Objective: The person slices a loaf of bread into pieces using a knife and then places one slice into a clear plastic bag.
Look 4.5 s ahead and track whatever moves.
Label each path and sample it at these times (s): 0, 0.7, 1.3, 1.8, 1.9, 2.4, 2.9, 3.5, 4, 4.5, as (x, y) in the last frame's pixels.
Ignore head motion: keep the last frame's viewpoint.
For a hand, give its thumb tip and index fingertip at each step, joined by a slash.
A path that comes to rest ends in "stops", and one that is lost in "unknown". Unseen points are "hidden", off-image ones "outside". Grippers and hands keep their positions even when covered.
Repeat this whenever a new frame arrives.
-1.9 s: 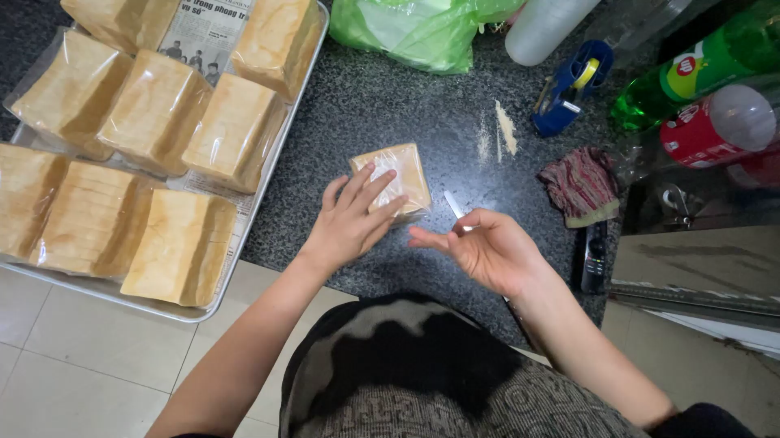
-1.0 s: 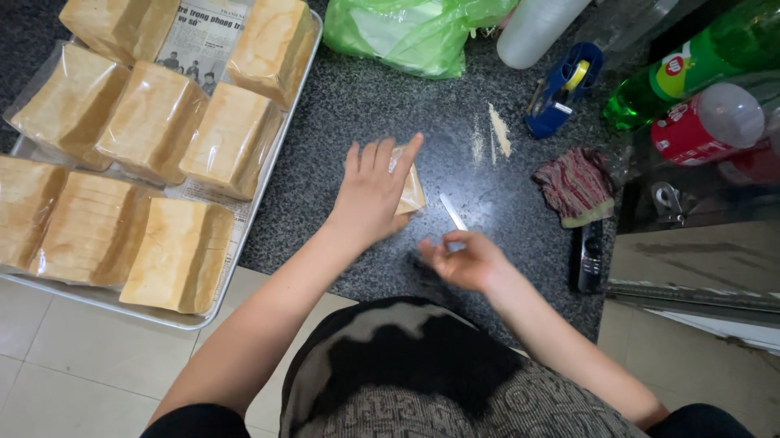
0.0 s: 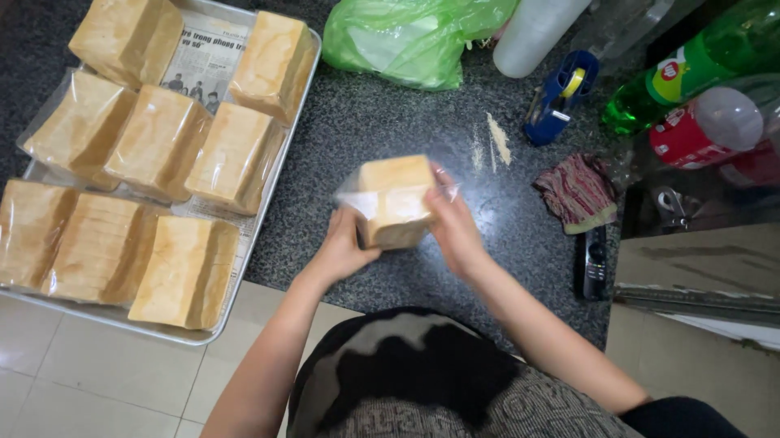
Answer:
bread loaf in clear plastic bag: (396, 201) (383, 220) (376, 221) (378, 221) (374, 222) (360, 232) (353, 224) (338, 224) (346, 223) (358, 224)
left hand: (376, 251)/(361, 209) (337, 229)/(345, 220) (304, 210)/(313, 208) (318, 215)/(328, 213) (313, 208)/(322, 207) (315, 215)/(300, 196) (378, 266)/(375, 241) (362, 260)/(352, 254) (356, 255)/(354, 235) (365, 260)/(366, 231)
right hand: (431, 193)/(423, 171) (448, 220)/(443, 213) (467, 202)/(456, 202) (443, 220)/(452, 229) (439, 228)/(450, 235) (442, 222)/(438, 212) (410, 258)/(388, 246) (377, 254)/(369, 240) (362, 219)/(371, 163) (336, 196)/(329, 192)

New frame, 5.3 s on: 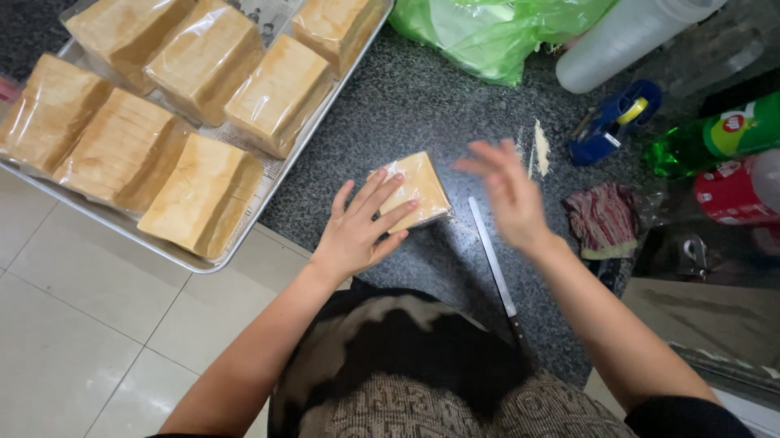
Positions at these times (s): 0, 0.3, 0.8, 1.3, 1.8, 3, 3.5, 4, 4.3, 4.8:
right hand: (482, 178)/(469, 147) (624, 142)/(630, 138) (633, 129)/(614, 131) (637, 131)/(624, 135) (617, 161)/(608, 165) (624, 159)/(613, 156) (608, 165)/(598, 162) (601, 176)/(572, 175) (619, 172)/(597, 167) (620, 155)/(599, 160)

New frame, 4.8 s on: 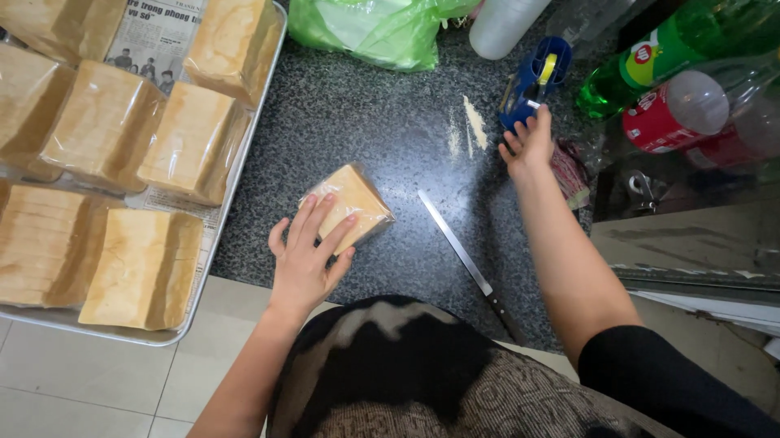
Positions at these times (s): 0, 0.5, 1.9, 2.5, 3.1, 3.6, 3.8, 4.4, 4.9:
blue tape dispenser: (534, 83) (533, 83) (530, 82) (527, 79) (516, 84) (517, 89) (515, 86) (517, 84) (508, 93)
right hand: (542, 107)/(527, 115) (534, 115)/(525, 117) (536, 113)/(532, 116) (532, 115)/(530, 122) (533, 115)/(529, 126) (553, 120)/(536, 126) (550, 105)/(539, 127) (559, 115)/(543, 131) (553, 140)/(533, 148)

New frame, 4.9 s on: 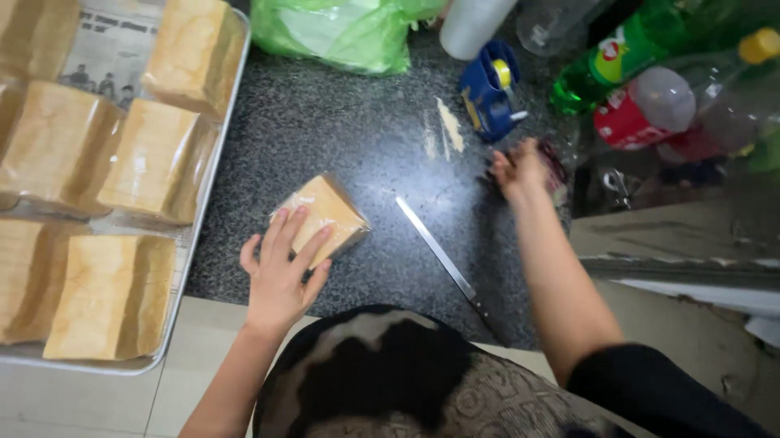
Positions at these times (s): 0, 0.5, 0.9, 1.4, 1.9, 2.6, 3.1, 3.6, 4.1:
bread loaf in clear plastic bag: (322, 219) (305, 225) (295, 232) (293, 233) (298, 230) (300, 231) (304, 226) (306, 216) (312, 202)
left hand: (326, 261)/(326, 230) (316, 250)/(314, 237) (312, 252)/(273, 220) (312, 251)/(271, 222) (312, 256)/(294, 220) (322, 267)/(301, 225) (323, 262)/(320, 223) (334, 266)/(287, 217) (332, 238)/(276, 202)
right hand: (532, 138)/(513, 146) (411, 206)/(406, 188) (322, 236)/(311, 202) (316, 228)/(336, 199) (351, 221)/(351, 230) (370, 210)/(326, 232) (370, 229)/(330, 268) (401, 201)/(401, 196) (376, 231)/(374, 220)

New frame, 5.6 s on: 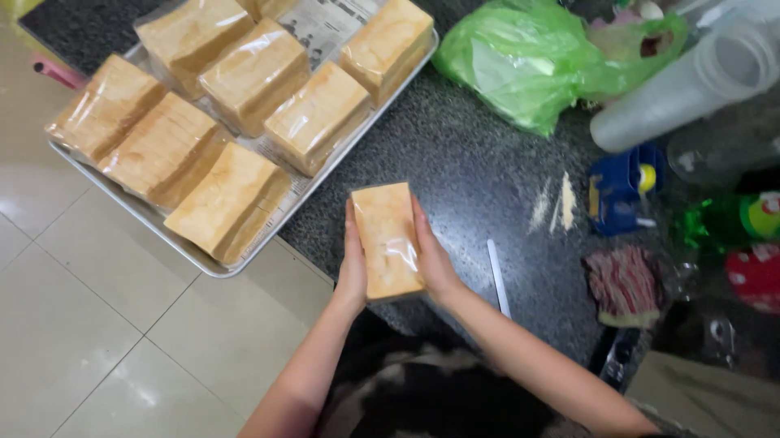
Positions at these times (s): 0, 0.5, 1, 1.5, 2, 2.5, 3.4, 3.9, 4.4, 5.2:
bread loaf in clear plastic bag: (388, 241) (357, 226) (275, 29) outside (343, 3) stops
unwrapped bread loaf: (268, 6) (268, 6) (268, 6) (268, 6) outside outside (354, 205) (392, 192) (398, 193) (398, 193)
long bread knife: (501, 292) (501, 292) (501, 292) (501, 292) (501, 292) (501, 292) (516, 310) (496, 285) (489, 233) (406, 145)
left hand: (347, 221)/(356, 196) (327, 217)/(359, 213) (270, 75)/(298, 80) outside/(321, 6) outside outside (358, 233)/(333, 164) (394, 222)/(384, 163) (423, 221)/(417, 191) (434, 194)/(427, 196)
right hand: (425, 214)/(409, 196) (427, 165)/(381, 169) (394, 155)/(416, 135) (388, 156)/(409, 136) (389, 152)/(410, 131) (394, 154)/(415, 132) (509, 332)/(543, 309) (501, 316)/(510, 307) (485, 266)/(487, 255) (426, 218)/(449, 181)

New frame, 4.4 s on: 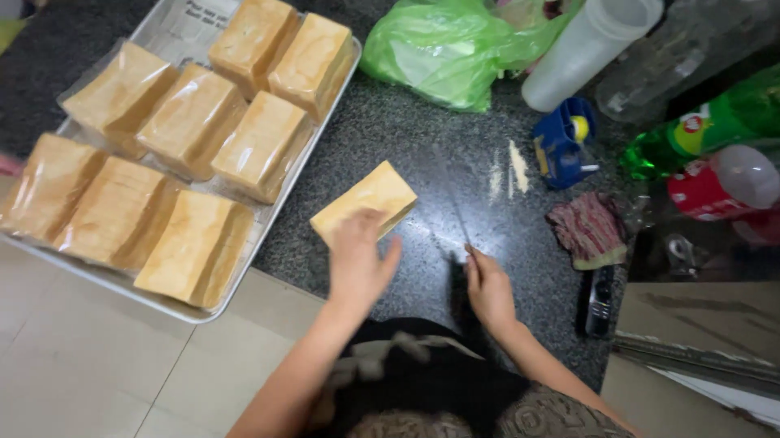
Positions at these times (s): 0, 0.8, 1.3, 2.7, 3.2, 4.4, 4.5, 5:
unwrapped bread loaf: (364, 207) (364, 207) (364, 207) (357, 223) (352, 207) stops
long bread knife: (463, 231) (361, 175) (308, 220) (450, 209) (396, 191) (406, 215) (389, 197) (415, 226)
left hand: (397, 240)/(382, 213) (398, 213)/(393, 215) (169, 151)/(184, 145) (361, 256)/(332, 203) (382, 226)/(346, 174) (388, 207)/(357, 163) stops
right hand: (469, 261)/(469, 249) (397, 238)/(409, 196) (379, 260)/(381, 207) (455, 261)/(458, 242) (431, 248)/(433, 228) (437, 256)/(437, 240) (421, 238)/(421, 223) (446, 270)/(447, 255)

